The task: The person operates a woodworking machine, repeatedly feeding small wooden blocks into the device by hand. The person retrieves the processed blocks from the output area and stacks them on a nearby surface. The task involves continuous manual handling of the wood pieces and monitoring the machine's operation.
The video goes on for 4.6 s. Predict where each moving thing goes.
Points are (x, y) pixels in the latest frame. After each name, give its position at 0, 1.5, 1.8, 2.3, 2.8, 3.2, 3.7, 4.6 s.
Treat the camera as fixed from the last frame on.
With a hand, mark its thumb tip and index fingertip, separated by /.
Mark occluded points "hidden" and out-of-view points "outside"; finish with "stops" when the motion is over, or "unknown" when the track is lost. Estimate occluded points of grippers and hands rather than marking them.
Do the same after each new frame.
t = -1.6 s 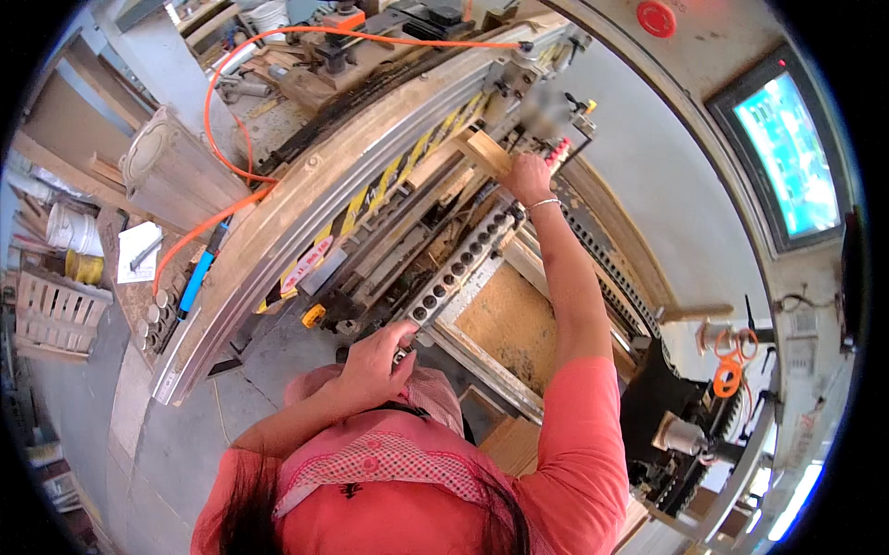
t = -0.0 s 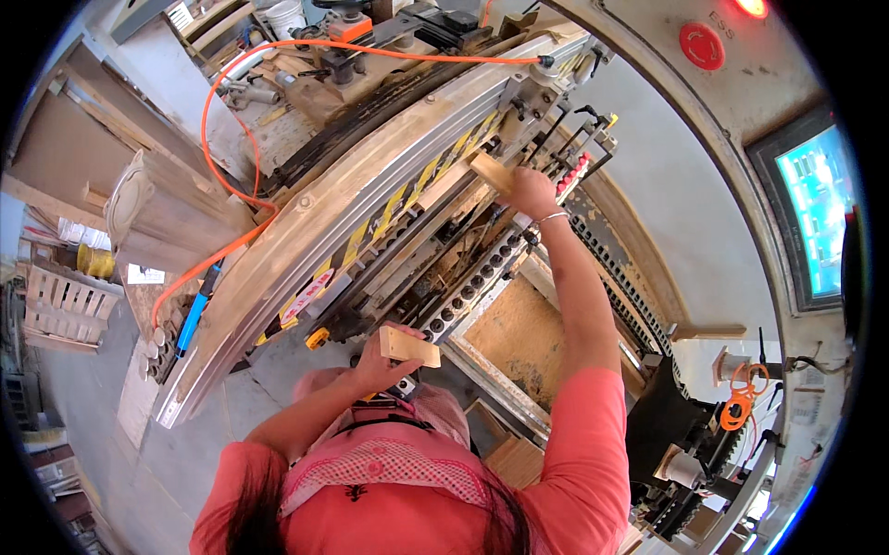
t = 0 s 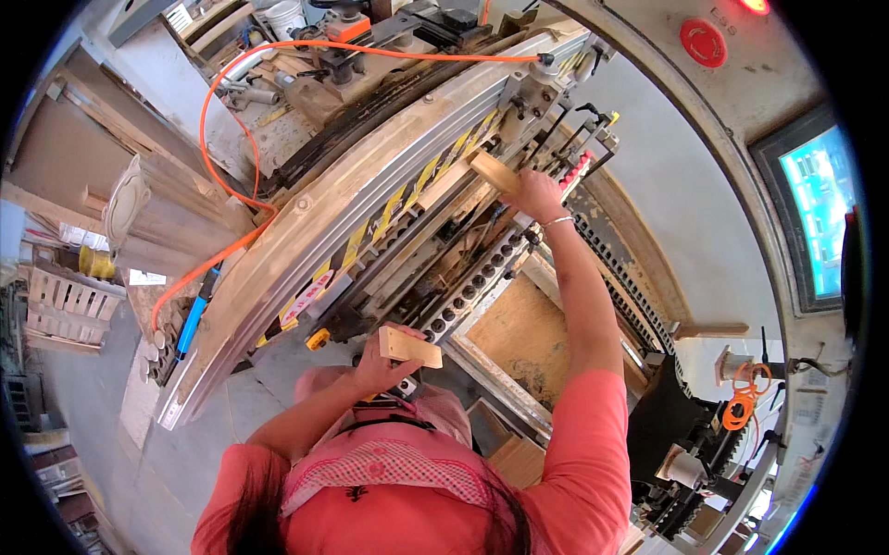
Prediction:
small wooden block: (411, 348) (430, 347) (429, 347) (428, 344) (426, 340) (414, 344) (304, 408) (233, 300)
left hand: (420, 363)/(415, 337) (431, 371)/(434, 339) (430, 370)/(436, 338) (432, 370)/(438, 338) (433, 372)/(439, 338) (436, 371)/(442, 334) (388, 402)/(378, 362) (234, 298)/(235, 292)
right hand: (507, 196)/(523, 188) (492, 187)/(514, 182) (500, 195)/(518, 182) (499, 193)/(517, 184) (500, 190)/(517, 184) (502, 188)/(520, 179) (509, 186)/(524, 173) (539, 337)/(547, 326)

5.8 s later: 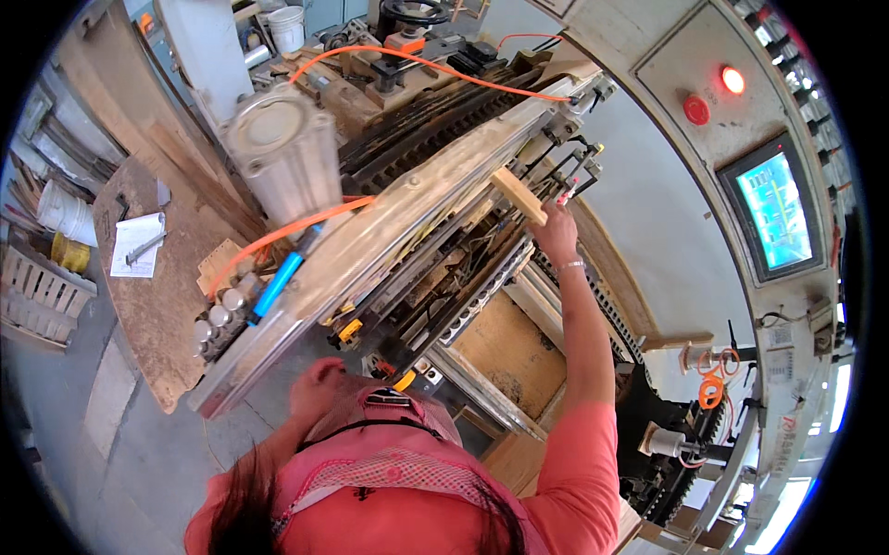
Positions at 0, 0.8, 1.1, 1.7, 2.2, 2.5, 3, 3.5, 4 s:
small wooden block: (518, 196) (509, 182) (509, 181) (507, 181) (504, 179) (503, 179) (528, 192) stops
left hand: (337, 371)/(338, 364) (423, 358)/(422, 337) (421, 359)/(420, 338) (422, 361)/(419, 339) (420, 359)/(417, 338) (421, 359)/(418, 338) (418, 348)/(420, 325) (419, 332)/(423, 308) (419, 327)/(424, 305)
right hand: (529, 223)/(543, 214) (512, 204)/(525, 196) (513, 203)/(528, 196) (512, 200)/(525, 196) (507, 198)/(523, 192) (506, 198)/(523, 191) (509, 222)/(532, 210) (469, 505)/(478, 507) (446, 545)/(460, 550)

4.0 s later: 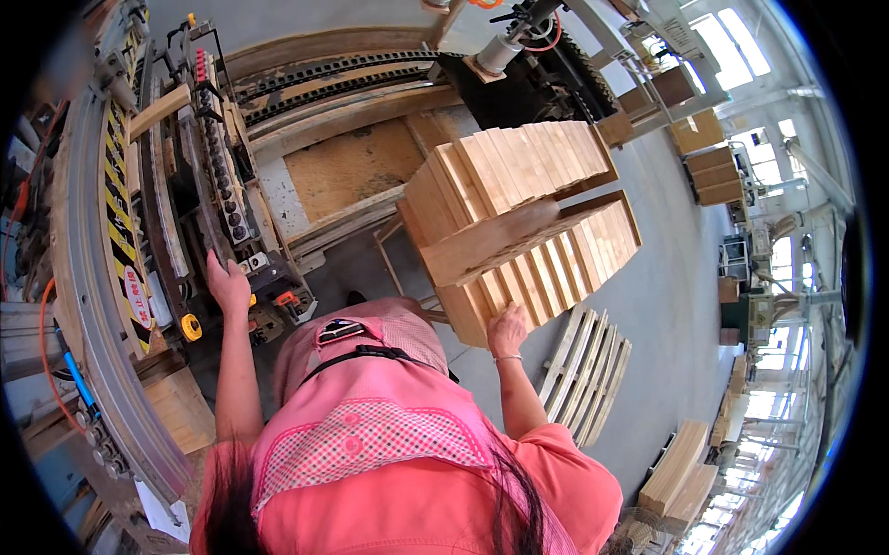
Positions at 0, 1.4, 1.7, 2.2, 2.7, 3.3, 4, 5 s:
small wooden block: (158, 111) (158, 111) (150, 109) (153, 114) (187, 203) (222, 254) (228, 256) (229, 256)
small wooden block: (513, 294) (161, 113) (141, 117) (145, 118) (155, 164) (145, 120) stops
left hand: (229, 259)/(212, 247) (244, 272)/(224, 259) (248, 273)/(229, 259) (244, 257)/(218, 249) (215, 191)/(205, 184) (233, 248)/(225, 243) stops
right hand: (495, 320)/(508, 308) (211, 117)/(204, 99) (173, 111)/(173, 97) (178, 111)/(179, 99) (222, 160)/(208, 154) (179, 122)/(179, 108) (171, 124)/(179, 105) (163, 131)/(170, 112)

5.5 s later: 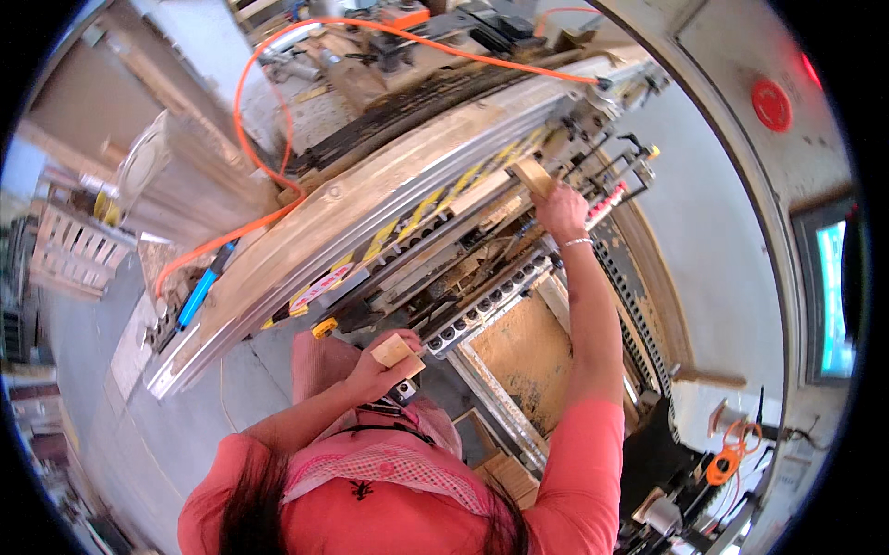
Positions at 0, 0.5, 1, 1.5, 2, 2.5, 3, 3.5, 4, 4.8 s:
small wooden block: (396, 354) (326, 380) (231, 321) (252, 270) (253, 271) (248, 272) hidden hidden hidden hidden
small wooden block: (536, 179) (532, 179) (537, 193) (539, 197) (541, 202) (544, 206) (544, 206) (539, 182) (530, 184) (528, 184)
left hand: (412, 361)/(416, 347) (321, 383)/(320, 369) (224, 322)/(224, 315) (244, 274)/(245, 267) (245, 276)/(247, 271) (242, 272)/(244, 267) (287, 352)/(290, 347) (405, 363)/(409, 341) stops
right hand: (534, 196)/(554, 189) (538, 192)/(559, 187) (556, 203)/(575, 180) (545, 358)/(560, 347) (533, 402)/(544, 399) (532, 407)/(542, 403) (566, 261)/(580, 250) (542, 206)/(559, 193) (534, 211)/(551, 205) (535, 212)/(550, 205)

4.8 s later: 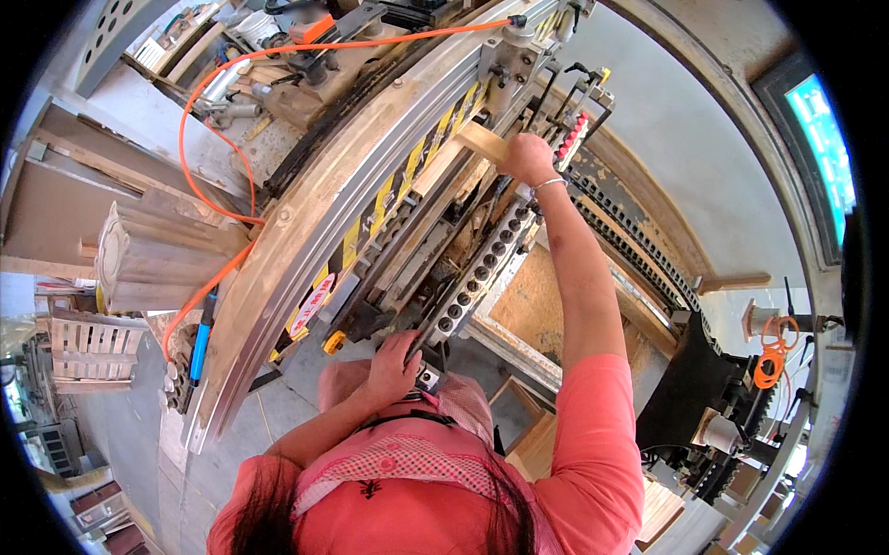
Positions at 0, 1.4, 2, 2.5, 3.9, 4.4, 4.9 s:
small wooden block: (485, 143) (480, 140) (479, 142) (504, 152) stops
small wooden block: hidden hidden hidden hidden (514, 529) (538, 524) (569, 300)
left hand: (419, 354)/(416, 333) (416, 356)/(416, 334) (413, 353)/(414, 331) (419, 340)/(421, 312) (421, 324)/(425, 296) (422, 329)/(426, 299) (419, 344)/(422, 316)
right hand: (502, 168)/(516, 157) (492, 163)/(509, 151) (492, 162)/(504, 151) (503, 304)/(518, 294) (497, 539)/(512, 544) (517, 535)/(536, 540) (576, 334)/(592, 315)

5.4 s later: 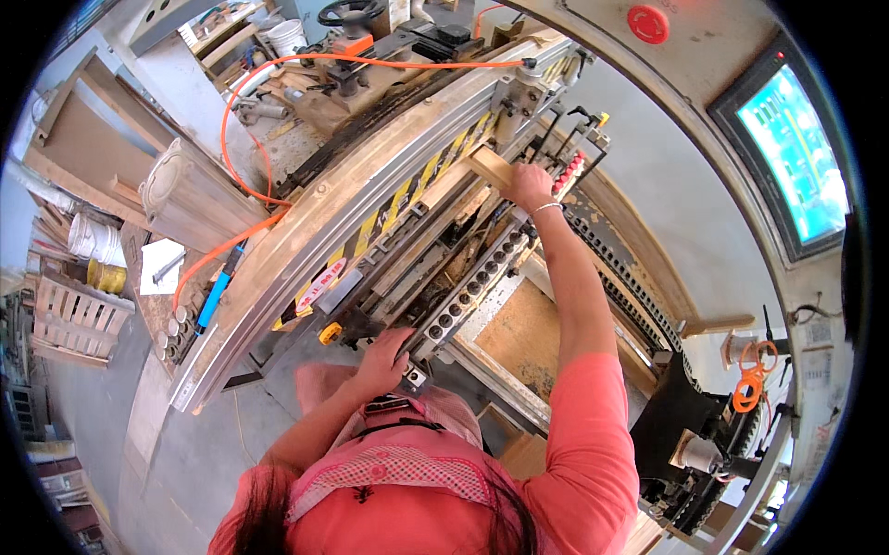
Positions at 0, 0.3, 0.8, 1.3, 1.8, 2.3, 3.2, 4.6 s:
small wooden block: (499, 162) (511, 165) (424, 312) (392, 353) (400, 358) (400, 358) (405, 361) (407, 361)
small wooden block: (490, 171) (503, 172) (449, 302) (502, 170) (492, 173) stops
left hand: (405, 355)/(410, 330) (414, 355)/(415, 326) (443, 320)/(447, 301) (400, 348)/(399, 341) (406, 356)/(403, 341) (405, 357)/(403, 341) (410, 364)/(406, 342) (415, 365)/(411, 340)
right hand: (505, 192)/(517, 179) (527, 195)/(535, 183) (469, 339)/(476, 314) (521, 200)/(527, 183) (500, 199)/(517, 184) (500, 192)/(519, 185) (494, 187)/(511, 181) (498, 189)/(512, 182)

